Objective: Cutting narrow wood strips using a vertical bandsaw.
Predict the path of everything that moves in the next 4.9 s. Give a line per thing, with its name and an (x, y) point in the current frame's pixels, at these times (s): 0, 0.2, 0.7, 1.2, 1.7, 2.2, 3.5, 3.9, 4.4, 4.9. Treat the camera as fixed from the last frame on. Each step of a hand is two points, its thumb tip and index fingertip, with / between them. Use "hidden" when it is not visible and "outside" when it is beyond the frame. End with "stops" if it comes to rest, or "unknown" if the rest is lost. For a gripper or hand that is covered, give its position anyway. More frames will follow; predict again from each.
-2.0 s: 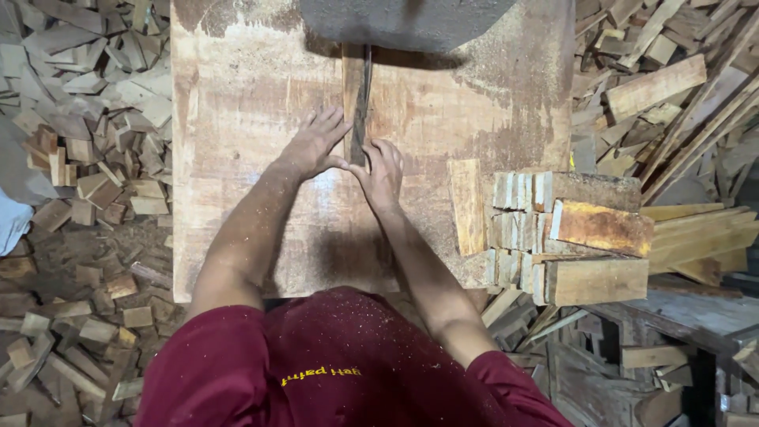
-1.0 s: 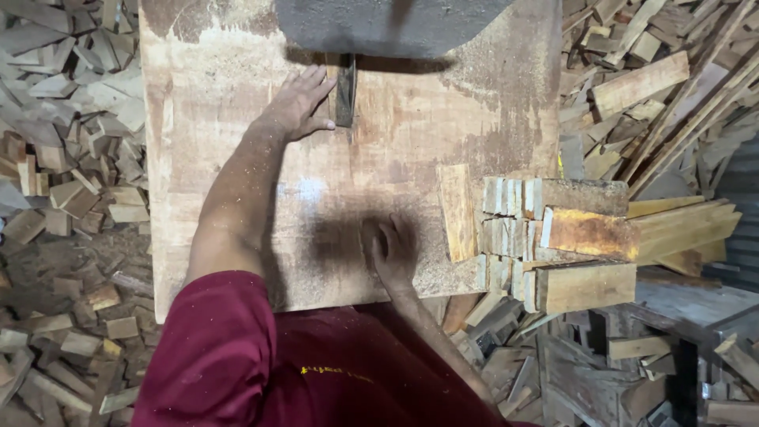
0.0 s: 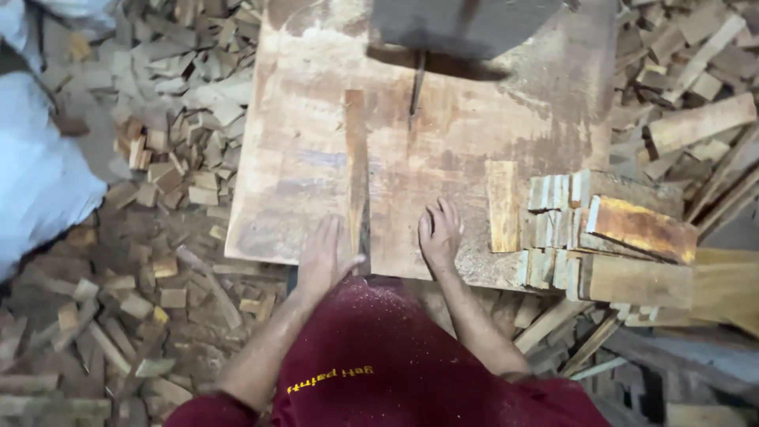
narrow wood strip: (357, 178) (358, 178) (356, 167) (283, 240) (239, 320) (71, 249) hidden hidden hidden hidden
short pale wood block: (503, 206) (503, 206) (501, 203) (503, 201) (351, 255) (346, 242) (289, 201) (246, 213) hidden hidden
left hand: (364, 262)/(336, 219) (380, 228)/(340, 190) (356, 217)/(326, 189) (271, 257)/(294, 259) (257, 321)/(256, 318) (107, 231)/(109, 236) (284, 358)/(282, 357) (266, 403)/(263, 407) (230, 382)/(233, 377) (161, 380)/(166, 374)
right hand: (423, 219)/(429, 207) (424, 218)/(430, 206) (493, 206)/(512, 191) (490, 213)/(515, 198) (374, 268)/(374, 239) (375, 256)/(369, 227) (313, 211)/(308, 179) (276, 218)/(265, 196) (243, 332)/(250, 329) (181, 347)/(189, 329)

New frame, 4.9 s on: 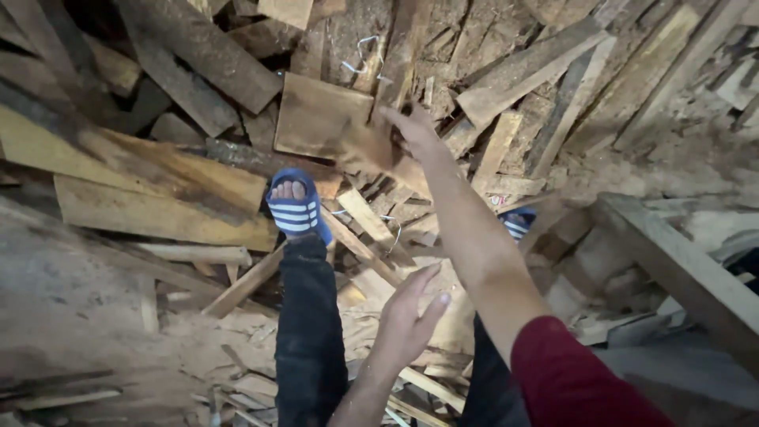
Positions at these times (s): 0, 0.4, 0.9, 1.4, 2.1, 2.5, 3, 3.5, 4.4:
dark brown wood plank: (401, 59) (503, 167) (329, 267) (322, 267) (377, 271) (377, 220) (452, 252) hidden hidden
light brown wood plank: (385, 157) (385, 157) (388, 172) (374, 227) (369, 253) (359, 207) (427, 233) (388, 205) (327, 181)
wood plank with grey weathered tip: hidden hidden (436, 159) (436, 159) (436, 159) (471, 143) (481, 265) (409, 239) (347, 236)
left hand: (444, 296)/(435, 267) (414, 305)/(413, 280) (365, 283)/(362, 265) (328, 273)/(316, 253) (401, 291)/(387, 266) (411, 281)/(382, 248) (451, 298)/(431, 266) (431, 293)/(403, 264) (375, 293)/(357, 260)
right hand: (383, 112)/(401, 96) (503, 199)/(480, 194) (429, 222)/(440, 203) (395, 244)/(402, 240) (425, 242)/(423, 229) (444, 162)/(451, 158) (483, 283)/(494, 255) (446, 233)/(444, 210) (640, 260)/(649, 260)

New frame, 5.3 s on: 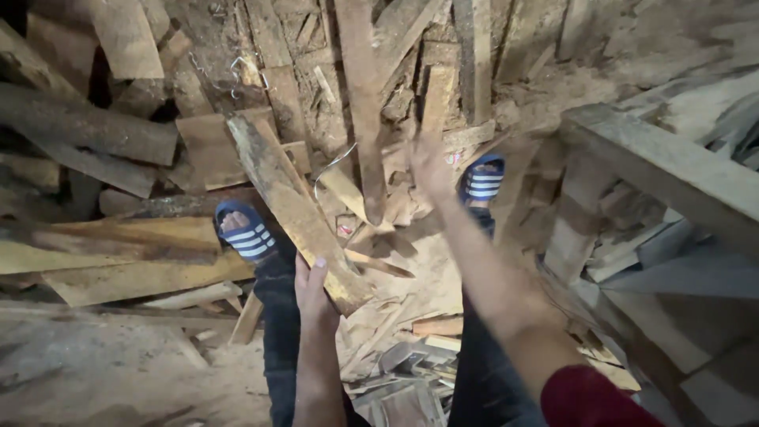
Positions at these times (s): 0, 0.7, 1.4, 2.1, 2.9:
light brown wood plank: (288, 170) (318, 176) hidden hidden hidden
wood plank with grey weathered tip: (298, 213) (318, 219) (383, 258) (316, 372) outside
wood strip with dark bark edge: (474, 59) (447, 83) (458, 315) outside outside
left hand: (321, 261)/(312, 236) (345, 275)/(320, 242) (400, 322)/(383, 277) (337, 402)/(313, 382) outside
right hand: (408, 145)/(419, 139) (433, 112)/(427, 105) (414, 287)/(408, 263) (342, 393)/(328, 400) outside

